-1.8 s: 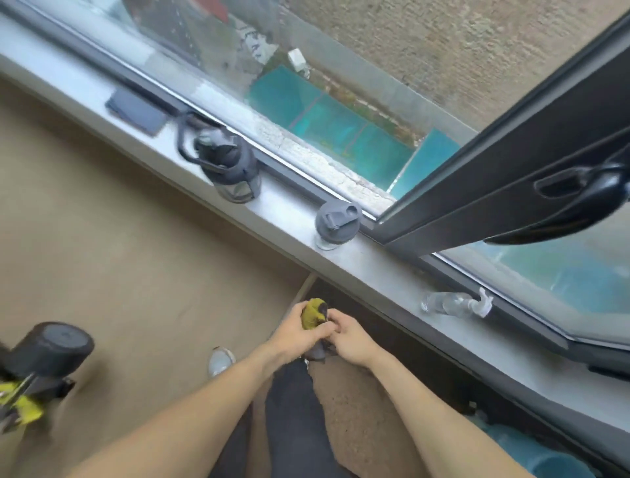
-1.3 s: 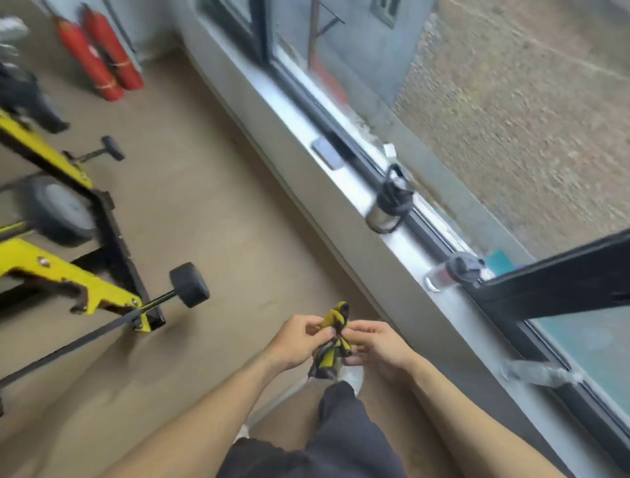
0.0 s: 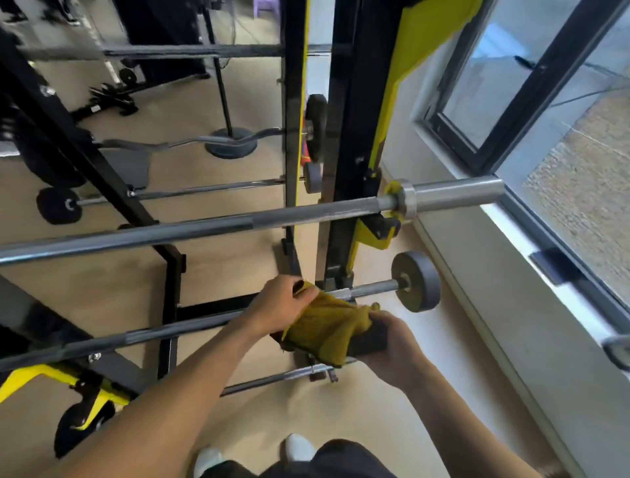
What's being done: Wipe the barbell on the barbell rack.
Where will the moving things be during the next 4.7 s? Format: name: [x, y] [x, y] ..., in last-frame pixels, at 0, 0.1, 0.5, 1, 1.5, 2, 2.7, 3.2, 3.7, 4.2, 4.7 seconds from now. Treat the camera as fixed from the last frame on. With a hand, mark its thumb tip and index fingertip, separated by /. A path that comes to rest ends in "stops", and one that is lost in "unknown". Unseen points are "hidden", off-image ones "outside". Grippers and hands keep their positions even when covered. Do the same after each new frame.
yellow and gray rag: [328, 326] [329, 317] [330, 294] [300, 223] [267, 227] [192, 252] [111, 264] outside outside outside outside
left hand: [319, 285]/[309, 303] [317, 275]/[306, 290] [308, 235]/[305, 243] [239, 204]/[232, 220] [215, 194]/[223, 204] [171, 220]/[182, 213] [86, 235]/[89, 216] outside outside outside outside
right hand: [368, 313]/[351, 315] [373, 305]/[351, 305] [332, 290]/[336, 274] [294, 260]/[297, 197] [260, 234]/[275, 214] [173, 230]/[188, 222] [93, 239]/[107, 231] outside outside outside outside

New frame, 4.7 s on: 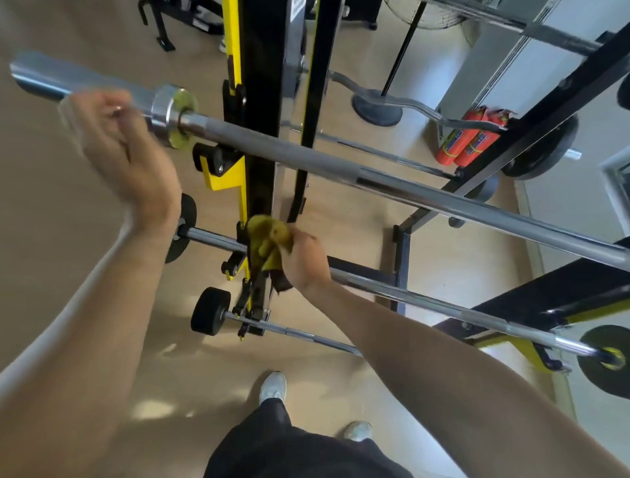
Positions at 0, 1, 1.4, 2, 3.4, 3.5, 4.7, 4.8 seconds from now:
yellow and gray rag: [268, 246] [224, 241] [256, 252] [276, 264] [492, 326] [493, 326] [344, 294] [330, 298]
left hand: [126, 108]/[131, 100] [204, 252]/[212, 254] [224, 255]/[217, 243] [259, 248]/[235, 224] [340, 267]/[328, 275] [346, 271]/[336, 271] [334, 308]/[341, 302] [322, 316]/[320, 295]
right hand: [273, 238]/[270, 233] [224, 269]/[220, 268] [259, 272]/[266, 239] [280, 265]/[285, 255] [491, 332]/[496, 317] [494, 336]/[502, 316] [350, 292]/[338, 295] [339, 296]/[329, 302]

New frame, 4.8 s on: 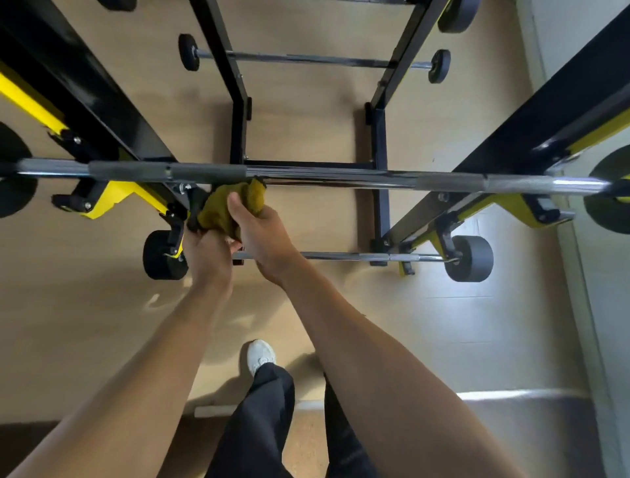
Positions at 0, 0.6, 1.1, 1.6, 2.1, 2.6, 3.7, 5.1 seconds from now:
yellow and gray rag: [226, 206] [352, 277] [429, 260] [414, 259] [405, 266] [403, 262] [283, 251] [231, 247]
left hand: [224, 231]/[218, 205] [334, 280]/[330, 271] [339, 257]/[337, 253] [339, 257]/[339, 253] [339, 255]/[339, 251] [331, 257]/[332, 251] [291, 262]/[292, 261] [216, 254]/[218, 255]
right hand: [230, 199]/[222, 211] [373, 263]/[363, 267] [446, 258]/[442, 262] [412, 261]/[418, 254] [389, 264]/[386, 258] [371, 264]/[377, 255] [291, 259]/[285, 253] [228, 272]/[214, 262]

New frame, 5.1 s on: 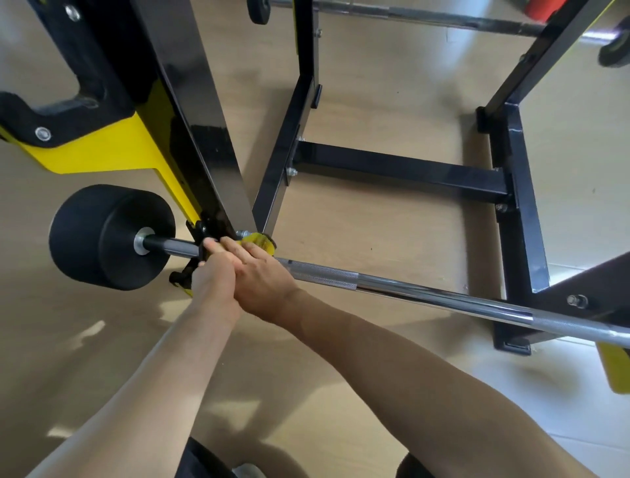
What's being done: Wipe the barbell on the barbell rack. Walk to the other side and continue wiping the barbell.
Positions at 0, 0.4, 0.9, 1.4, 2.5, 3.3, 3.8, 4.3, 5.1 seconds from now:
yellow and gray rag: [251, 246] [263, 292] hidden hidden hidden outside outside outside hidden
left hand: [214, 245]/[220, 257] [270, 287]/[276, 306] unknown
right hand: [231, 296]/[208, 268] [275, 326]/[267, 318] unknown

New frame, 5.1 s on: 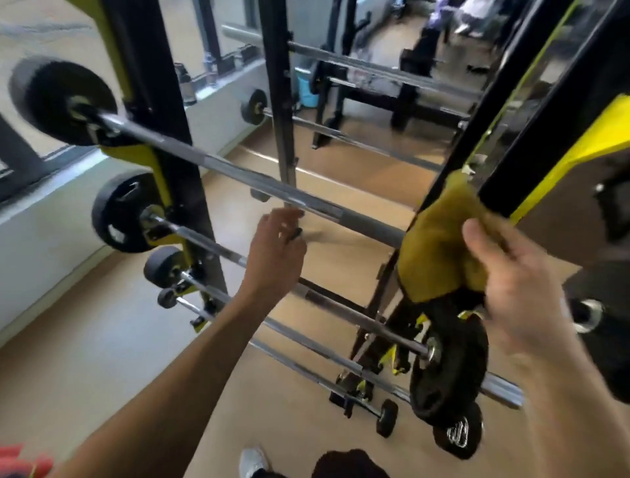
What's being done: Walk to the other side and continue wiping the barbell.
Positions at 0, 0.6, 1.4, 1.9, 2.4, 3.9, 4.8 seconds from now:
yellow and gray rag: [445, 246] [401, 251] [400, 255] [343, 225] [255, 182] [136, 133] [113, 143]
left hand: [300, 236]/[302, 211] [315, 220]/[325, 194] [327, 212]/[325, 195] [317, 226]/[327, 193] [258, 194]/[271, 189] [119, 141]/[117, 143] [117, 164]/[126, 166]
right hand: [473, 220]/[450, 211] [393, 276]/[407, 223] [402, 254]/[408, 231] [344, 224]/[355, 207] [263, 183]/[265, 166] [138, 125]/[136, 113] [110, 137]/[114, 134]

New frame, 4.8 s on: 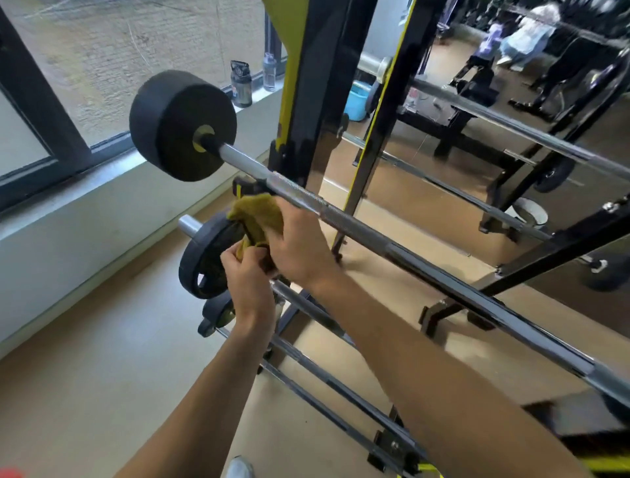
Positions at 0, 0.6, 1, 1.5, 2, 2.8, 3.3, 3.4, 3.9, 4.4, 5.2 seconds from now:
yellow and gray rag: [256, 219] [279, 380] [275, 293] [249, 287] [259, 298] [274, 297] [318, 331] [325, 337] [374, 365] [396, 377] [485, 437]
left hand: [261, 249]/[256, 242] [290, 375]/[275, 373] [259, 302]/[259, 305] [234, 297]/[226, 294] [229, 310]/[236, 312] [272, 325]/[273, 322] [312, 348]/[316, 350] [322, 352]/[323, 356] [371, 369]/[380, 366] [391, 381]/[396, 386] [503, 462]/[502, 458]
right hand: [262, 215]/[262, 208] [277, 375]/[282, 364] [302, 257]/[312, 254] [252, 291]/[244, 274] [264, 298]/[256, 282] [282, 302]/[288, 292] [326, 336]/[331, 327] [335, 341]/[341, 332] [371, 369]/[373, 347] [399, 378]/[406, 375] [495, 439]/[491, 427]

